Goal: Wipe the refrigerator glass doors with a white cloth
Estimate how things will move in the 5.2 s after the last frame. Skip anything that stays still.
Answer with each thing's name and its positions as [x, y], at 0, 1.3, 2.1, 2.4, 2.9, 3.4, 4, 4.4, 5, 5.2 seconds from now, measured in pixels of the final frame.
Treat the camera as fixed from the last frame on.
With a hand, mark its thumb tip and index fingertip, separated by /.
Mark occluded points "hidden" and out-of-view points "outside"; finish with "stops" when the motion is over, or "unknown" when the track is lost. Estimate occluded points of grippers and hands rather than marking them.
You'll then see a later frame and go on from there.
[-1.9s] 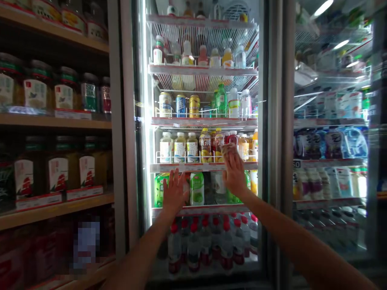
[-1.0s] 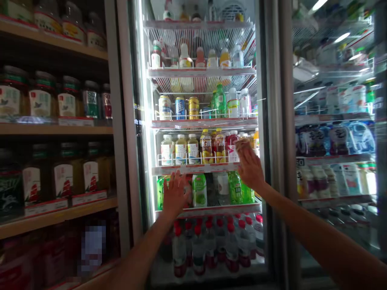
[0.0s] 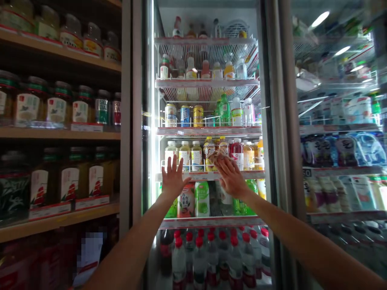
white cloth: [218, 159] [227, 140] [189, 149] [189, 135] [195, 164] [206, 193] [223, 168] [228, 176] [251, 179] [267, 184]
right hand: [223, 174]/[217, 161] [221, 162]/[220, 148] [197, 166]/[189, 154] [192, 156]/[187, 142] [201, 185]/[193, 173] [214, 203]/[202, 192] [224, 194]/[220, 180] [228, 199]/[224, 184] [248, 196]/[247, 181] [257, 204]/[260, 189]

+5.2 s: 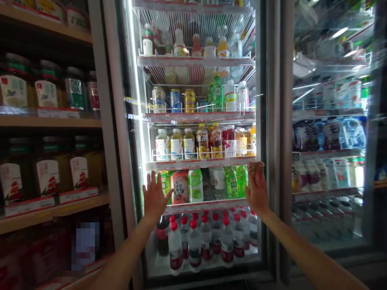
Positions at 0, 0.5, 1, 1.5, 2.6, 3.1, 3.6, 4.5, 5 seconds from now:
white cloth: [256, 169] [220, 195] [205, 206] [183, 189] [187, 164] [216, 165] [243, 183] [251, 152] [224, 148]
left hand: [171, 187]/[158, 173] [175, 202]/[166, 187] [166, 226]/[165, 209] [154, 222]/[151, 205] [154, 196]/[148, 181] [187, 185]/[185, 170] [199, 184]/[196, 170] [196, 183]/[194, 169] [187, 172]/[180, 158]
right hand: [246, 187]/[250, 174] [227, 209]/[220, 195] [209, 223]/[199, 208] [185, 214]/[178, 198] [193, 186]/[184, 172] [220, 185]/[215, 171] [241, 193]/[236, 179] [240, 173]/[245, 160] [225, 165]/[224, 151]

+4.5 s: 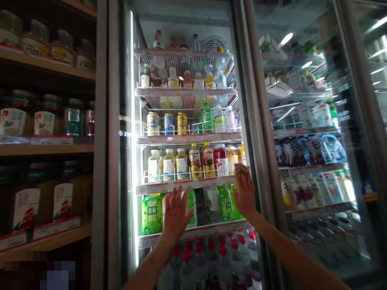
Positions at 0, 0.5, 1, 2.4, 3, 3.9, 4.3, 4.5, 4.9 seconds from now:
white cloth: [241, 171] [215, 167] [216, 166] [238, 151] [196, 183] [213, 153] [216, 158] [221, 162] [233, 158]
left hand: [189, 205]/[187, 190] [180, 194]/[172, 179] [180, 194]/[173, 179] [181, 195]/[173, 179] [175, 193]/[169, 178] [161, 190]/[149, 175] unknown
right hand: [233, 193]/[236, 179] [218, 185]/[216, 170] [216, 182]/[211, 169] [223, 166]/[230, 151] [206, 192]/[195, 178] [206, 177]/[205, 160] [214, 180]/[212, 164] [219, 180]/[214, 165] [223, 178]/[224, 162]

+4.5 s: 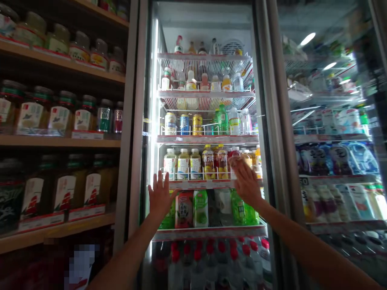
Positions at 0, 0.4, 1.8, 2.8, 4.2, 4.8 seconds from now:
white cloth: [236, 163] [249, 160] [229, 153] [196, 174] [233, 173] [236, 166]
right hand: [233, 180]/[230, 165] [238, 179]/[240, 163] [220, 172]/[220, 158] [203, 186]/[191, 174] [239, 188]/[230, 175] [235, 186]/[234, 171]

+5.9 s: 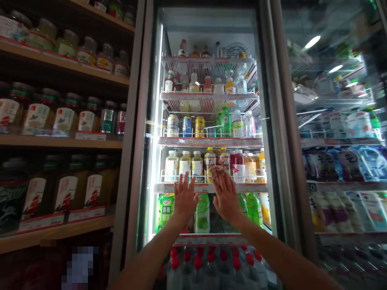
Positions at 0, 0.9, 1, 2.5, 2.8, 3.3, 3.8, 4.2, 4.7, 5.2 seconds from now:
white cloth: [218, 173] [187, 173] [188, 178] [188, 164] [207, 171] [208, 174] [198, 173] [202, 176] [195, 180] [190, 179]
left hand: [197, 191]/[196, 177] [203, 186]/[201, 173] [200, 187]/[194, 173] [196, 171]/[194, 159] [210, 181]/[213, 168] [211, 183]/[215, 171] [202, 184]/[206, 172] [206, 184]/[207, 170] [198, 190]/[197, 175] [195, 187]/[190, 172]
right hand: [217, 194]/[212, 178] [245, 195]/[246, 180] [245, 195]/[248, 180] [244, 194]/[246, 179] [242, 195]/[247, 180] [241, 196]/[247, 181] [242, 197]/[247, 182] [229, 199]/[227, 183] [224, 200]/[225, 184] [225, 200]/[225, 184]

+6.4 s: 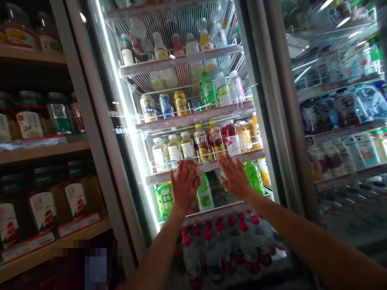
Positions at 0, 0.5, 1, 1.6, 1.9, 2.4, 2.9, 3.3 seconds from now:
white cloth: [189, 168] [195, 173] [194, 173] [188, 173] [162, 176] [174, 176] [157, 183] [166, 183]
left hand: [196, 178]/[194, 164] [203, 182]/[202, 169] [205, 182]/[199, 167] [196, 179]/[195, 166] [175, 182]/[165, 169] [183, 182]/[176, 169] [169, 188]/[162, 176] [174, 190]/[170, 178]

